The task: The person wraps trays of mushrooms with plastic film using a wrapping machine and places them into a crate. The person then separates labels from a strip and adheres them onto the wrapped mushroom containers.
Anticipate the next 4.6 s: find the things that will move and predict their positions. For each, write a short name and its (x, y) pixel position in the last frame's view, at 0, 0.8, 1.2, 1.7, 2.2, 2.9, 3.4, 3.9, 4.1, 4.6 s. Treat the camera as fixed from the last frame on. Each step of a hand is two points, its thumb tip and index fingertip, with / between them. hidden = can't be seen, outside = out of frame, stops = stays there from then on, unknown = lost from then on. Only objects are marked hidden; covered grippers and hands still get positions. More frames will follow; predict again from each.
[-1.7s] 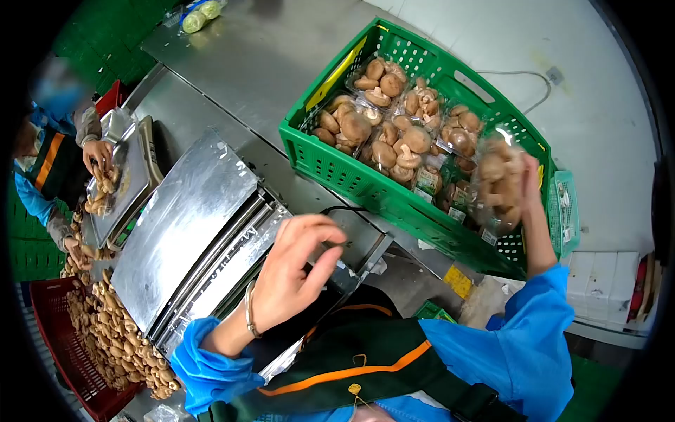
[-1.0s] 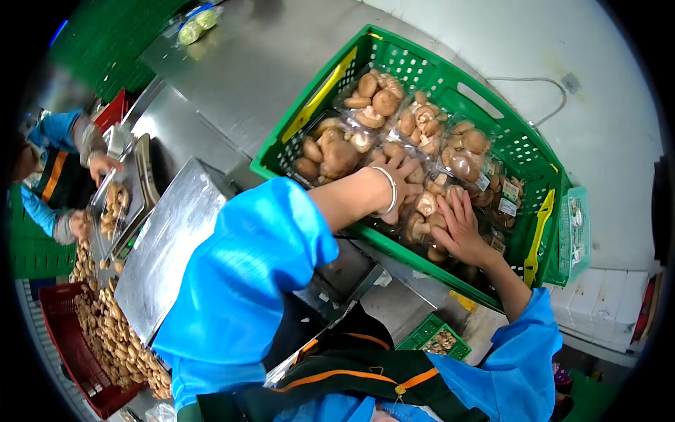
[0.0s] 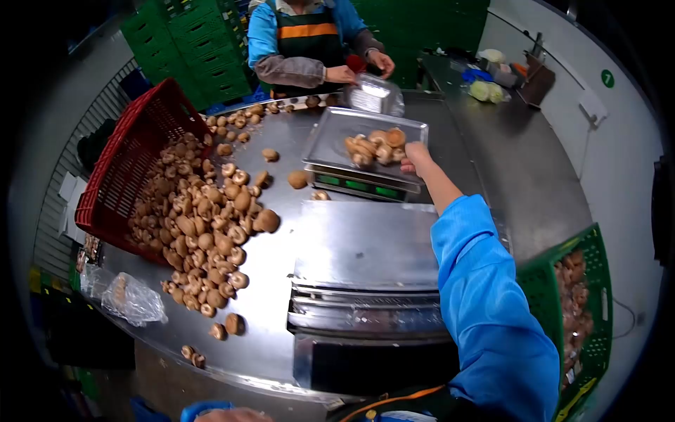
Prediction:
clear tray of mushrooms: (407, 189) (427, 243) (427, 243) (427, 243) (436, 297) (413, 367) outside (589, 371) (575, 356) (573, 331)
clear plastic wrapping film: hidden (412, 288) (411, 296) (416, 231) (427, 281) (419, 281) stops

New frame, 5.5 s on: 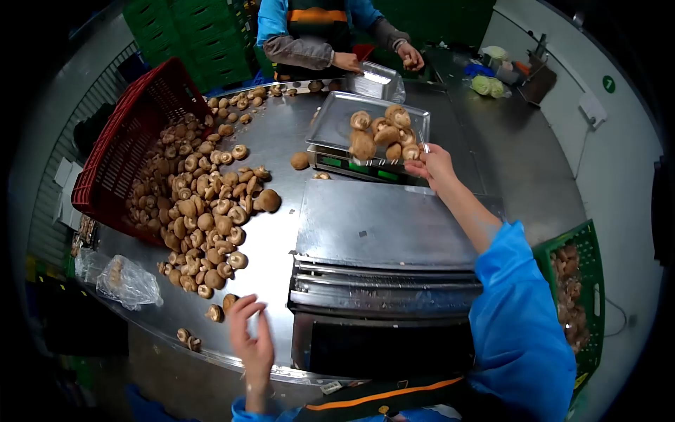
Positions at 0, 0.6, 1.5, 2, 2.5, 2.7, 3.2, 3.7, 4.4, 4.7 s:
clear tray of mushrooms: (384, 135) (415, 233) (416, 230) (418, 227) (418, 227) (418, 227) (431, 280) (407, 336) (332, 350) (357, 388)
clear plastic wrapping film: (385, 299) (385, 299) (385, 299) (417, 297) (438, 274) (411, 219) (431, 279) (418, 289) stops
left hand: (264, 316)/(263, 308) (409, 270)/(417, 257) (407, 278)/(394, 224) (356, 290)/(339, 291) (264, 248)/(280, 276) (371, 169)/(380, 178) (394, 267)/(399, 254) (351, 327)/(355, 335) (269, 355)/(278, 361) (315, 381)/(319, 389)
right hand: (420, 155)/(417, 148) (439, 225)/(443, 201) (455, 252)/(452, 235) (478, 291)/(485, 295) (571, 231)/(568, 249) (450, 177)/(445, 181) (482, 257)/(461, 257) (470, 333)/(463, 329) (400, 347)/(396, 354) (419, 384)/(419, 385)

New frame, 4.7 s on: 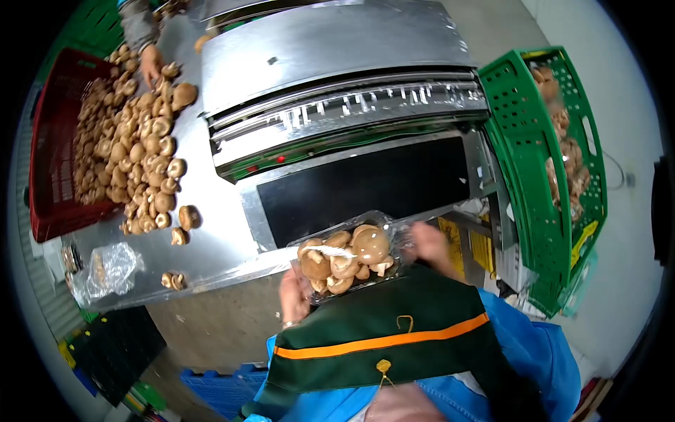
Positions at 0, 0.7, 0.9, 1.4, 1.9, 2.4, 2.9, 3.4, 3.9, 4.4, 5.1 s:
clear tray of mushrooms: (346, 256) (592, 216) (551, 212) (571, 180) hidden hidden hidden hidden hidden hidden hidden
clear tray of mushrooms: hidden outside outside outside outside (328, 24) (342, 39) (342, 39) (346, 47) (378, 170) (372, 263)
clear plastic wrapping film: (359, 105) (359, 105) (359, 105) (359, 105) (359, 105) (359, 105) (361, 108) (331, 29) (351, 70) (367, 104) (367, 104)
left hand: (293, 262)/(301, 271) (554, 208)/(560, 198) (506, 112)/(510, 109) (324, 28)/(324, 20) (168, 153)/(164, 148) (239, 156)/(227, 139) (283, 116)/(271, 124) outside (277, 8)/(301, 26) (304, 186)/(313, 195) (354, 250)/(359, 243)
right hand: (413, 233)/(414, 234) (609, 222)/(601, 204) (576, 213)/(564, 208) (576, 169)/(588, 150) outside (389, 26)/(389, 24) (439, 93)/(448, 103) outside (387, 2)/(373, 20) (435, 135)/(418, 133) (396, 250)/(380, 245)

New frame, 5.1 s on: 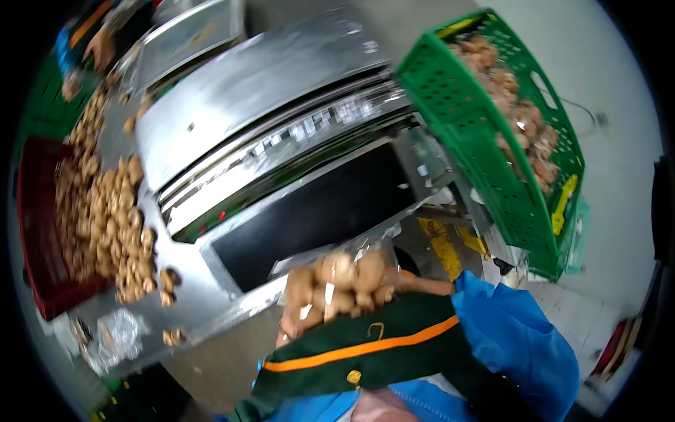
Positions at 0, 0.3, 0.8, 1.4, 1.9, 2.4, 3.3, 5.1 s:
clear tray of mushrooms: (337, 287) (386, 252) (560, 171) (552, 172) (560, 165) (557, 166) (554, 168) hidden
left hand: (313, 279)/(318, 271) (400, 240)/(396, 209) (521, 158)/(529, 149) (530, 163)/(519, 162) (534, 133)/(550, 134) (519, 131)/(538, 134) (536, 127)/(540, 122) unknown
right hand: (346, 274)/(332, 272) (482, 258)/(449, 225) (587, 166)/(583, 172) (562, 153)/(566, 151) (549, 153)/(561, 138) (545, 158)/(549, 143) (558, 161)/(565, 148) unknown

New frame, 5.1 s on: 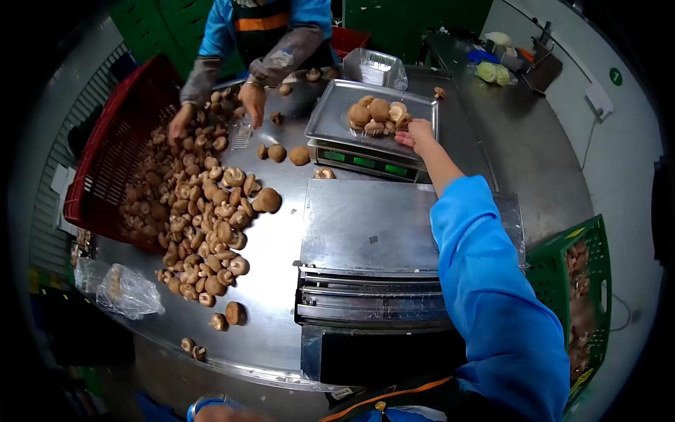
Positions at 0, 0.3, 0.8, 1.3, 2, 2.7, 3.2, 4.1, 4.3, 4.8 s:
clear tray of mushrooms: hidden (395, 111) (443, 245) (448, 238) (447, 237) (439, 232) (439, 232) (429, 366) (420, 356) (388, 399)
clear plastic wrapping film: (380, 307) (380, 307) (380, 307) (380, 307) (380, 307) (428, 324) (427, 206) (416, 324) (416, 263) (416, 263)

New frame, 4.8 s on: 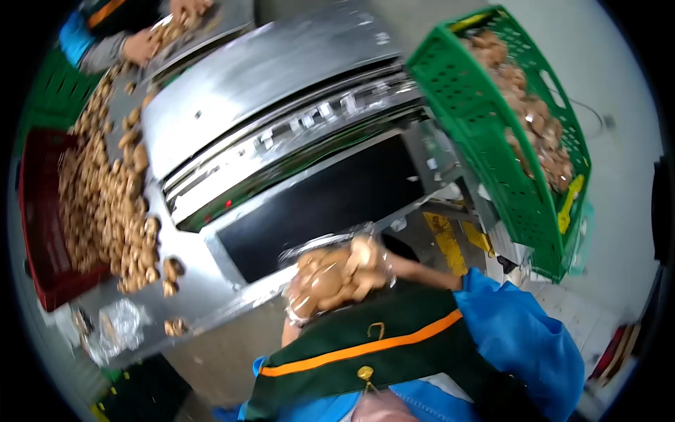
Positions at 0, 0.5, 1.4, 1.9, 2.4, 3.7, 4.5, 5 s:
clear tray of mushrooms: (337, 274) (550, 202) (555, 196) hidden hidden (548, 208) stops
strip of green and white labels: hidden hidden hidden (301, 295) (424, 346) (553, 201) (574, 169) (557, 166)
left hand: (316, 275)/(324, 280) (538, 195)/(541, 177) (526, 292)/(522, 295) (301, 294)/(297, 285) (406, 334)/(401, 326) (542, 211)/(534, 210) (555, 181)/(552, 157) (539, 182)/(529, 146)
right hand: (359, 253)/(353, 242) (601, 197)/(590, 179) (559, 189)/(563, 184) (381, 336)/(373, 335) (439, 331)/(435, 312) (590, 169)/(588, 163) (559, 171)/(567, 157) (529, 138)/(536, 122)

